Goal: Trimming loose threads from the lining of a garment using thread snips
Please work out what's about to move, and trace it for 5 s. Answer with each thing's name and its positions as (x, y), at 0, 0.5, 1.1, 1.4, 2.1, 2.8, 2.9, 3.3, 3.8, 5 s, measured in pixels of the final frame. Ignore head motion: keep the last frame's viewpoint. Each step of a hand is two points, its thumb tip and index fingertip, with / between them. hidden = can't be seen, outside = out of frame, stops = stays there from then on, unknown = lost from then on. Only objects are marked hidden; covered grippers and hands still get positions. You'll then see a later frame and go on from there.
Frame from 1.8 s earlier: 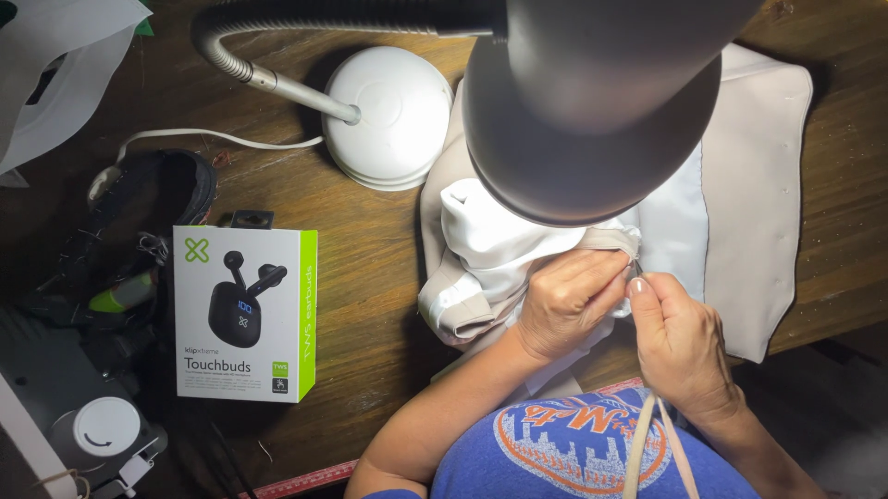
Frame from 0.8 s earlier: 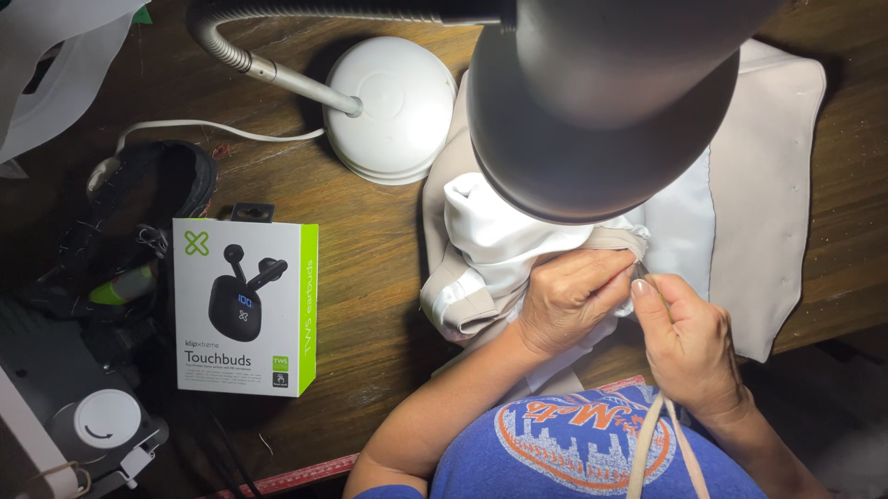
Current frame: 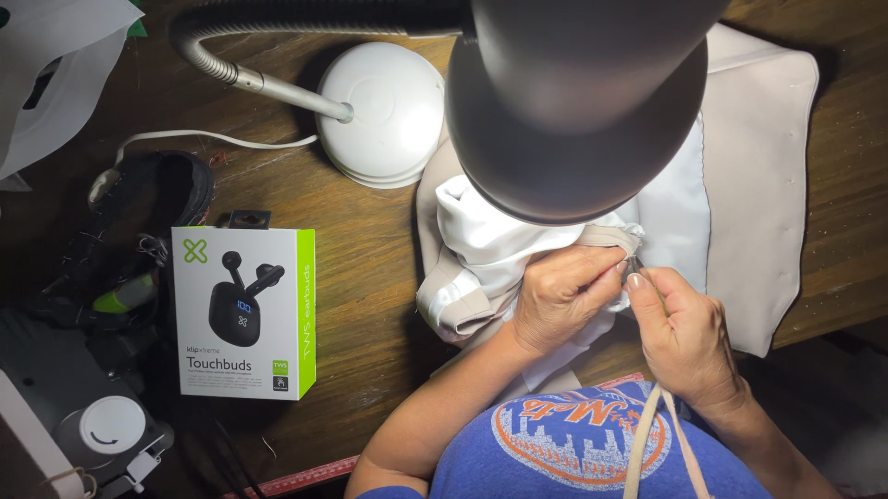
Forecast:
green thread snips: (640, 272) (634, 272) (632, 269) (634, 270) (657, 299) (664, 266) (669, 268) (673, 258) (662, 284) (648, 284)
right hand: (638, 282)/(646, 308) (635, 283)/(634, 303) (631, 281)/(638, 302) (634, 281)/(643, 312) (665, 281)/(646, 284) (647, 260)/(647, 254) (646, 261)/(648, 257) (637, 254)/(639, 256) (668, 290)/(629, 302) (646, 276)/(630, 313)

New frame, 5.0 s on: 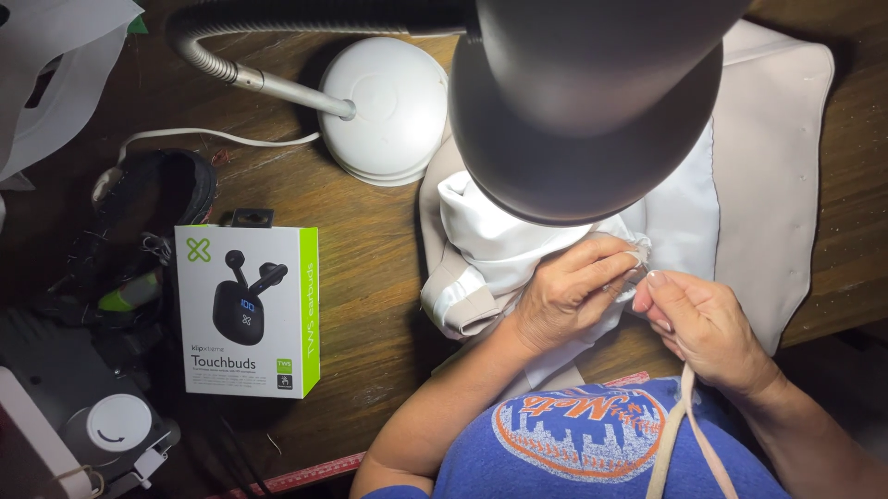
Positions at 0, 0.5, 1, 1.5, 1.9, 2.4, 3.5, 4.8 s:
green thread snips: (656, 283) (680, 318) (680, 316) (675, 309) (673, 309) (682, 291) (683, 271) (646, 281)
left hand: (626, 276)/(637, 259) (628, 273)/(638, 262) (630, 275)/(639, 261) (628, 276)/(639, 264) (626, 273)/(636, 266) (623, 279)/(627, 270) (613, 273)/(613, 275) (619, 276)/(622, 271)
right hand: (654, 275)/(638, 312) (655, 275)/(636, 307) (656, 274)/(631, 307) (657, 270)/(637, 309) (657, 274)/(644, 314) (646, 273)/(639, 263) (646, 261)/(646, 255) (655, 282)/(632, 296)

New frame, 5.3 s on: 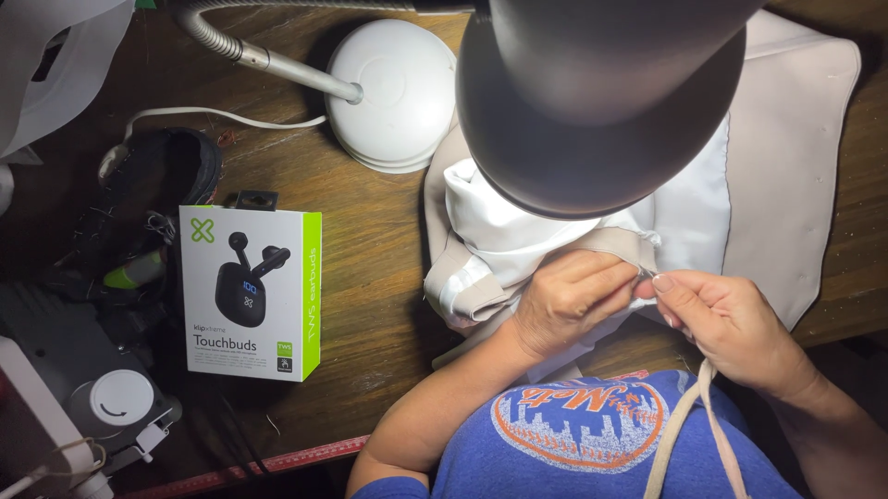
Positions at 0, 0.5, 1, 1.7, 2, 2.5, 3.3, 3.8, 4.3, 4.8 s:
green thread snips: (656, 281) (680, 305) (655, 285) (653, 284) (650, 284) (703, 299) (704, 277) (747, 263) (672, 291) (659, 283)
left hand: (636, 286)/(635, 272) (634, 284)/(635, 276) (630, 277)/(630, 279) (631, 280)/(631, 276) (632, 282)/(632, 277) (627, 282)/(631, 283) (636, 289)/(636, 279) (620, 278)/(622, 261) (629, 285)/(628, 260) (632, 287)/(631, 262)
right hand: (664, 281)/(636, 299) (664, 278)/(639, 311) (665, 287)/(632, 301) (658, 292)/(632, 300) (656, 289)/(636, 305) (650, 291)/(659, 259) (659, 261)/(654, 262) (712, 248)/(701, 228) (660, 303)/(655, 270) (660, 297)/(658, 273)

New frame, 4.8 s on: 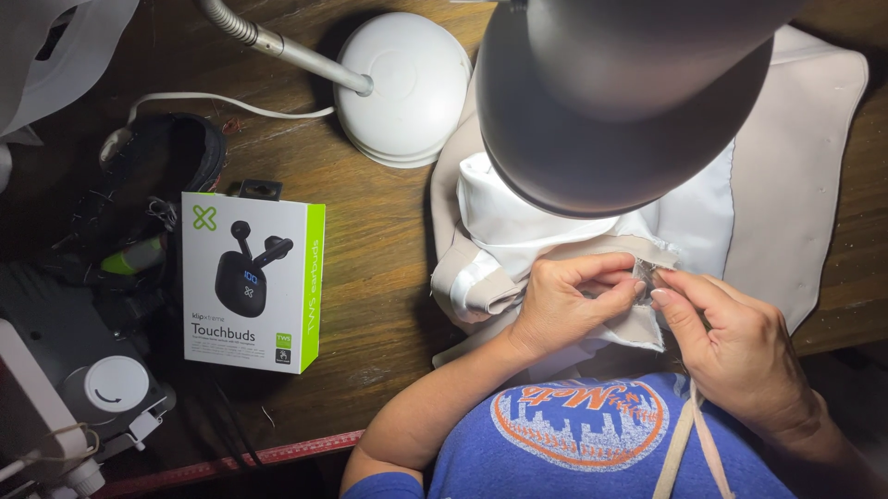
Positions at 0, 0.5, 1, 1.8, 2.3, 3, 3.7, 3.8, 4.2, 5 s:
green thread snips: (662, 286) (663, 286) (664, 291) (670, 291) (687, 305) (695, 288) (719, 262) (777, 246) (680, 284) (684, 288)
left hand: (635, 288)/(634, 264) (637, 290)/(635, 268) (634, 289)/(633, 261) (636, 290)/(635, 260) (637, 291)/(639, 269) (636, 299)/(643, 273) (628, 297)/(640, 276) (624, 292)/(635, 271) (616, 292)/(637, 273) (616, 287)/(635, 267)
right hand: (663, 300)/(661, 275) (664, 297)/(662, 279) (663, 289)/(651, 289) (659, 292)/(665, 282) (659, 290)/(664, 281) (659, 267)/(656, 259) (692, 242)/(686, 241) (740, 223)/(735, 225) (660, 271)/(658, 264) (651, 264)/(658, 258)

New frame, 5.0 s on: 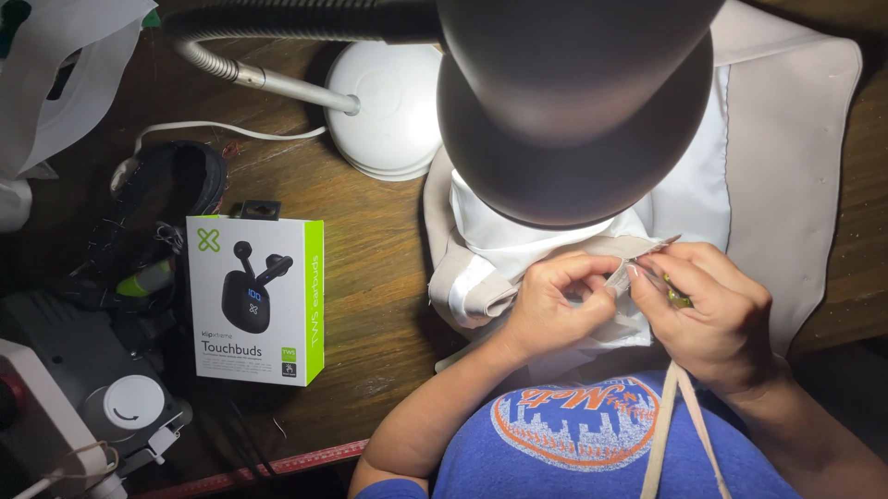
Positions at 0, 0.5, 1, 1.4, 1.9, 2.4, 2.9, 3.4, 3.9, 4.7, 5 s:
beige garment with white lining: (665, 212) (660, 211) (669, 212) (667, 209) (654, 209) (652, 207) (652, 212) (658, 218) (642, 233) (574, 245) (512, 258)
green thread snips: (672, 290) (698, 258) (653, 325) (683, 279) (690, 283) (681, 292) (676, 306) (695, 281) (629, 307) (617, 299) (569, 307)
left hand: (607, 290)/(624, 269) (608, 292)/(620, 259) (619, 314)/(618, 237) (582, 296)/(610, 249) (592, 282)/(594, 283) (599, 290)/(613, 283) (602, 310)/(625, 299) (619, 317)/(616, 304) (595, 311)/(586, 314) (359, 358)/(360, 334) (326, 373)/(300, 347)
right hand: (638, 266)/(644, 260) (668, 238)/(662, 243) (616, 318)/(606, 316) (624, 281)/(635, 250) (640, 272)/(648, 264) (627, 299)/(629, 267) (624, 305)/(632, 287) (630, 298)/(640, 287) (602, 308)/(586, 294) (566, 317)/(567, 281) (529, 340)/(523, 304)

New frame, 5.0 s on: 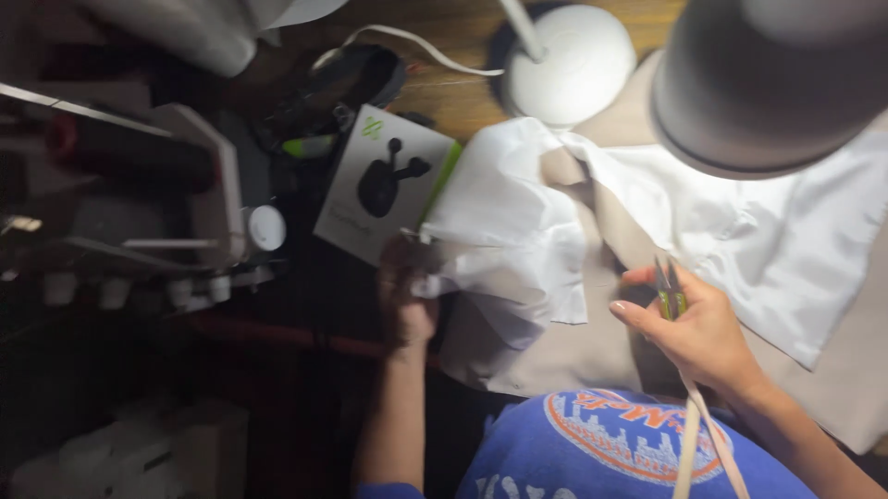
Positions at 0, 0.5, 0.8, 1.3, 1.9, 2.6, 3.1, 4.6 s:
beige garment with white lining: (631, 236) (674, 235) (767, 253) (808, 247) (761, 248) (750, 247) stops
green thread snips: (670, 294) (801, 254) outside (865, 309) (738, 300) (719, 304) (720, 297) (792, 297)
left hand: (429, 264)/(416, 236) (535, 286)/(524, 274) (675, 384)/(641, 379) (741, 300)/(725, 207) (703, 259)/(693, 244) (697, 254)/(708, 243) (697, 253)/(712, 241) (734, 231)/(708, 226)
right hand: (618, 309)/(624, 279) (742, 238)/(749, 256) (841, 295)/(861, 260) (832, 283)/(814, 275) (756, 266)/(715, 261) (732, 270)/(684, 286) (736, 263)/(694, 283) (753, 270)/(757, 280)

